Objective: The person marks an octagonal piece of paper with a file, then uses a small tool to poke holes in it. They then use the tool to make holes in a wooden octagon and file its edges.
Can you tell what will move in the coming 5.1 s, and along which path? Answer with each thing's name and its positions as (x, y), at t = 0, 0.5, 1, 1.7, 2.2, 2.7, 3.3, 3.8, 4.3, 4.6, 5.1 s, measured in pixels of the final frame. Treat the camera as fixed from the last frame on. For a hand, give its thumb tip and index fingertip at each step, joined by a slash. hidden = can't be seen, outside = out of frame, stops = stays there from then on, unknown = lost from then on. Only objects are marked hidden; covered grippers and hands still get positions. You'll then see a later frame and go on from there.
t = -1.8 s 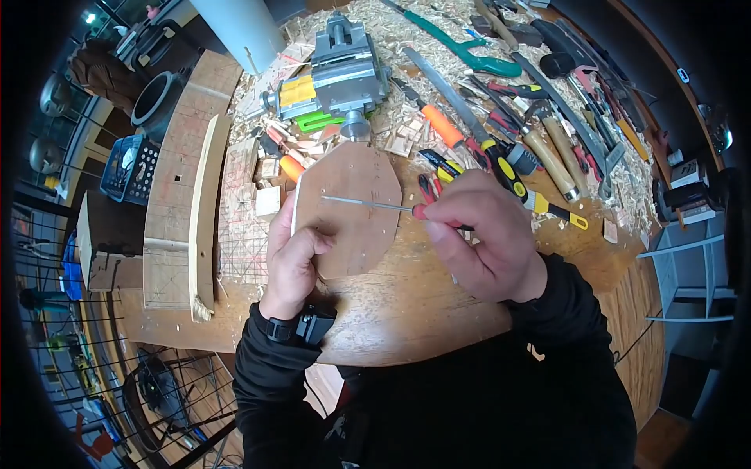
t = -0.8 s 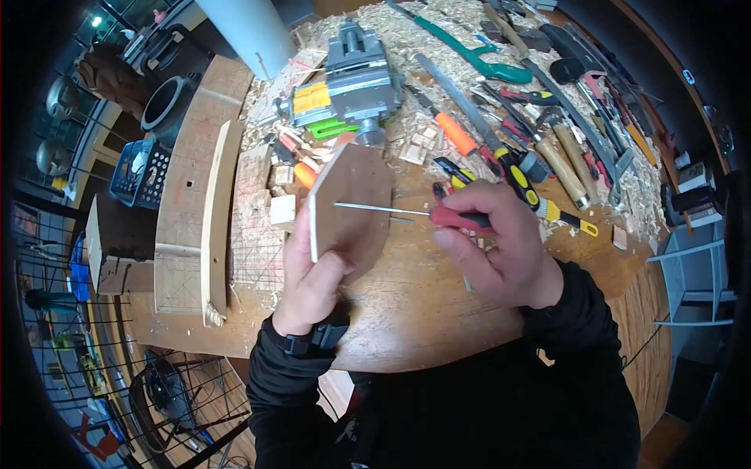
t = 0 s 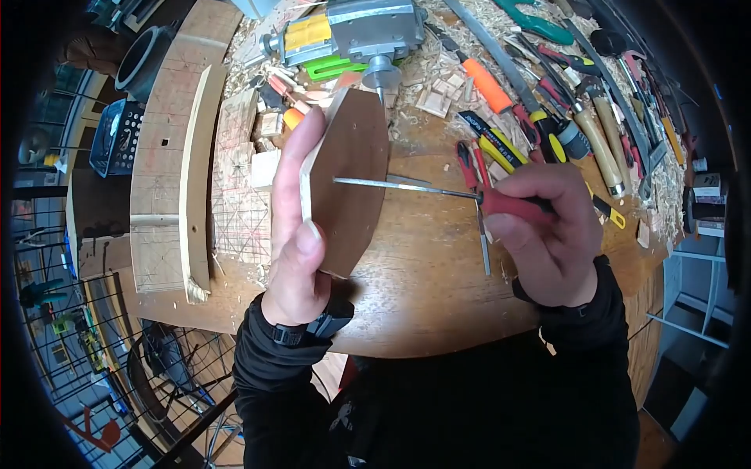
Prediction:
octagonal wooden board: (346, 179) (345, 175) (349, 189) (355, 193) (332, 187) (332, 186) (330, 187) (332, 189) (332, 189) (335, 192) (344, 193)
red-handled needle file: (455, 193) (454, 200) (457, 206) (461, 217) (474, 176) (460, 170) (457, 159) (456, 166) (457, 166) (458, 166) (463, 171)
left hand: (315, 235)/(303, 113) (333, 238)/(310, 117) (335, 244)/(340, 130) (338, 247)/(326, 125) (291, 224)/(289, 108) (286, 220)/(284, 110) (284, 222)/(286, 110) (291, 228)/(293, 114) (291, 229)/(293, 113) (297, 233)/(298, 114) (311, 242)/(306, 121)
right hand: (491, 216)/(503, 186) (498, 227)/(503, 202) (508, 214)/(511, 167) (495, 238)/(506, 210) (500, 180)/(504, 174) (481, 180)/(483, 169) (476, 176)/(478, 162) (473, 174)/(479, 176) (474, 176)/(477, 168) (475, 178)/(472, 165) (484, 171)/(481, 151)

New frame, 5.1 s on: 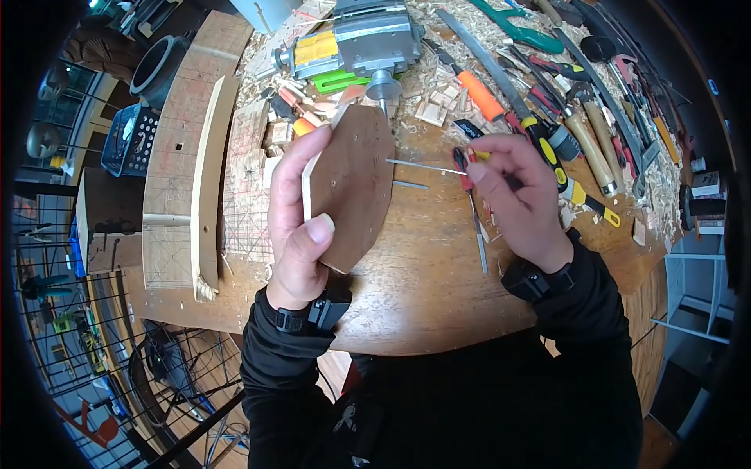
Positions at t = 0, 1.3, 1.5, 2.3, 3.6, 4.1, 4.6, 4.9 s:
octagonal wooden board: (350, 185) (354, 168) (358, 168) (360, 150) hidden (356, 147) stops
red-handled needle file: (456, 171) (462, 160) (464, 162) (467, 147) stops
left hand: (322, 222)/(317, 125) (369, 220)/(320, 121) (372, 215)/(328, 119) (369, 192)/(368, 172) unknown
right hand: (475, 170)/(473, 153) (482, 165)/(476, 147) (479, 169)/(475, 150) (492, 158)/(487, 145) (489, 166)/(482, 153) (490, 161)/(483, 145) (486, 160)/(478, 149) (485, 164)/(475, 155)

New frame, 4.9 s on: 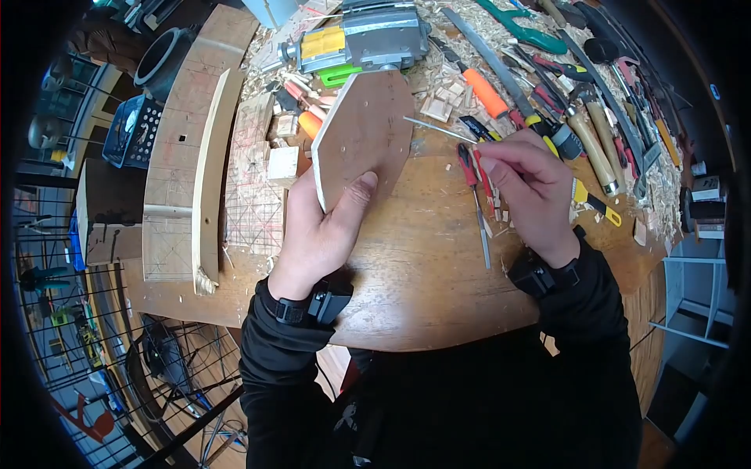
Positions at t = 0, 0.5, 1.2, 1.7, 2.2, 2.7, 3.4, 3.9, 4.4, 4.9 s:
right hand: (491, 158)/(481, 149) (492, 165)/(480, 158) (488, 166)/(479, 149) (496, 158)/(481, 146) (491, 156)/(484, 138) (490, 157)/(482, 138) (485, 164)/(479, 141) (480, 164)/(473, 143) stops

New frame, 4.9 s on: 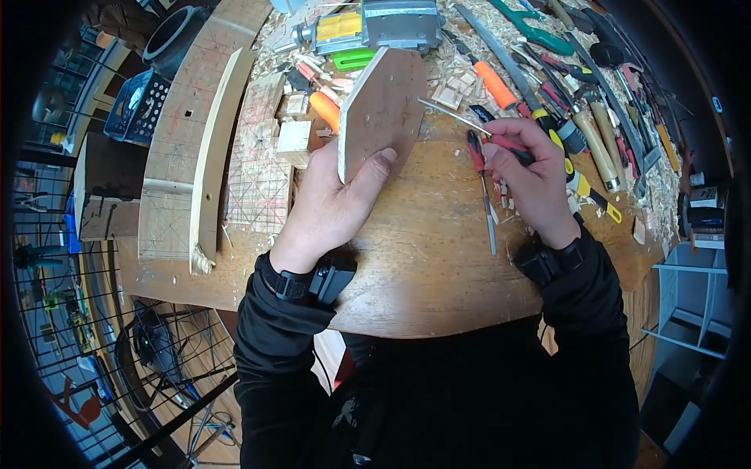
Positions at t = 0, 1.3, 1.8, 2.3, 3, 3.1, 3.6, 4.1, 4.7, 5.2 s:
octagonal wooden board: (383, 113) (387, 121) (387, 125) (386, 124) (387, 121) (386, 121) (389, 123) (390, 121) (392, 113) (374, 99)
red-handled needle file: (479, 129) (477, 128) (474, 126) (475, 127) (475, 127) (476, 127) (479, 128) (485, 126) (493, 123) (482, 104)
left hand: (386, 154)/(386, 144) (405, 175)/(397, 155) (404, 179)/(397, 167) (406, 178)/(397, 167) (399, 174)/(393, 159) (399, 173)/(393, 156) (401, 173)/(395, 155) (393, 171)/(392, 158) (389, 162)/(389, 146) (381, 150)/(382, 138)
right hand: (489, 149)/(485, 127) (488, 151)/(483, 132) (487, 149)/(483, 128) (487, 148)/(484, 130) (487, 149)/(483, 131) (486, 143)/(486, 127) (491, 140)/(494, 142) (501, 131)/(505, 139) (498, 134)/(508, 143) (499, 124)/(505, 133)

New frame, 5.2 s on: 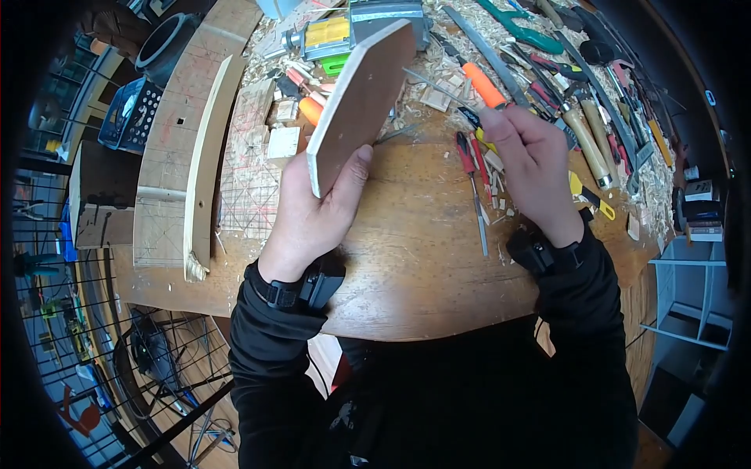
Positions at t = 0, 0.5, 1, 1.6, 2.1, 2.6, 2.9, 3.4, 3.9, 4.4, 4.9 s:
octagonal wooden board: (360, 103) (361, 103) (362, 99) (328, 85) (350, 93) (345, 94) (349, 95) stops
red-handled needle file: (469, 106) (471, 104) (471, 110) (457, 113) (421, 160) (420, 166) (426, 175) (427, 182) (431, 182) (437, 180) (427, 189)
left hand: (368, 154)/(370, 142) (370, 157)/(365, 142) (365, 154)/(359, 137) (342, 137)/(337, 107) (363, 146)/(368, 128) (359, 143)/(366, 131) (365, 144)/(368, 134) (365, 149)/(369, 150) (370, 151)/(371, 148) (369, 154)/(368, 140) (365, 148)/(364, 145)
right hand: (487, 125)/(492, 133) (483, 116)/(494, 119) (479, 128)/(490, 136) (485, 142)/(491, 130) (441, 184)/(455, 163) (444, 187)/(455, 165) (446, 192)/(460, 171) (446, 206)/(464, 194) (440, 211)/(460, 200) (449, 195)/(472, 190) (447, 212)/(464, 199)

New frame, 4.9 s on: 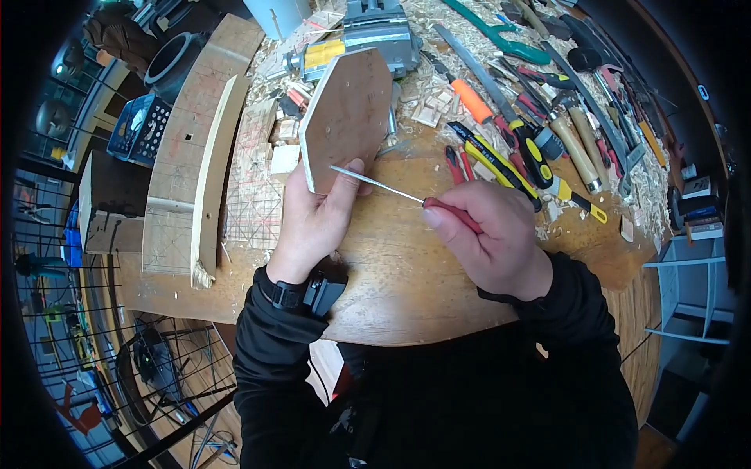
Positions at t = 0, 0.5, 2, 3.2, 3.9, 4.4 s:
octagonal wooden board: (346, 117) (338, 117) (367, 132) (367, 134) (370, 129) (358, 118)
red-handled needle file: (412, 198) (434, 174) (439, 165) (434, 171) (435, 178) (430, 192)
left hand: (358, 163)/(358, 161) (349, 159)/(349, 138) (372, 182)/(368, 164) (369, 178)/(367, 164) (363, 171)/(368, 165) (355, 164)/(362, 158)
right hand: (430, 218)/(446, 206) (454, 210)/(474, 187) (457, 180)/(476, 172) (458, 183)/(474, 183) (449, 206)/(465, 197) (451, 223)/(469, 212)

